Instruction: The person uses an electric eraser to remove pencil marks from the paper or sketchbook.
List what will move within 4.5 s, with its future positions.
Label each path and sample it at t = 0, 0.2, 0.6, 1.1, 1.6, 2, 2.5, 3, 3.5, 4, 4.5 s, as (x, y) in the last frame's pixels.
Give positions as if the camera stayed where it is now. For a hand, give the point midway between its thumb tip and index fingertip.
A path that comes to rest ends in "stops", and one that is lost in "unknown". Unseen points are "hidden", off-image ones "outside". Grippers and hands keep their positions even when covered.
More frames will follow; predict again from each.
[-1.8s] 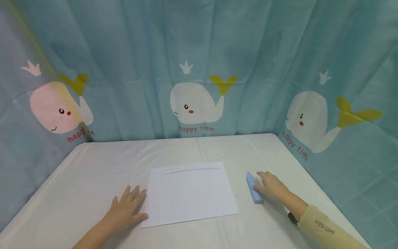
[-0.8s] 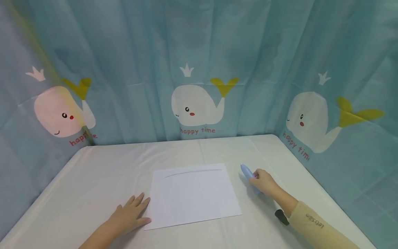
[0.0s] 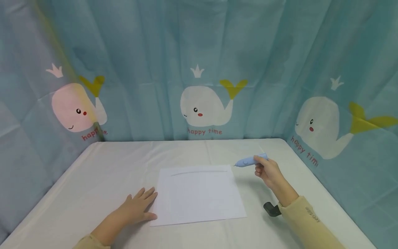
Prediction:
light blue electric eraser: (252, 160) (252, 160) (245, 159) (243, 160) (243, 162) (243, 162) (241, 162) stops
left hand: (152, 208) (152, 208) (152, 208) (153, 208) (153, 205) (158, 190) unknown
right hand: (253, 160) (254, 154) (242, 156) (235, 159) (231, 166) (231, 167) stops

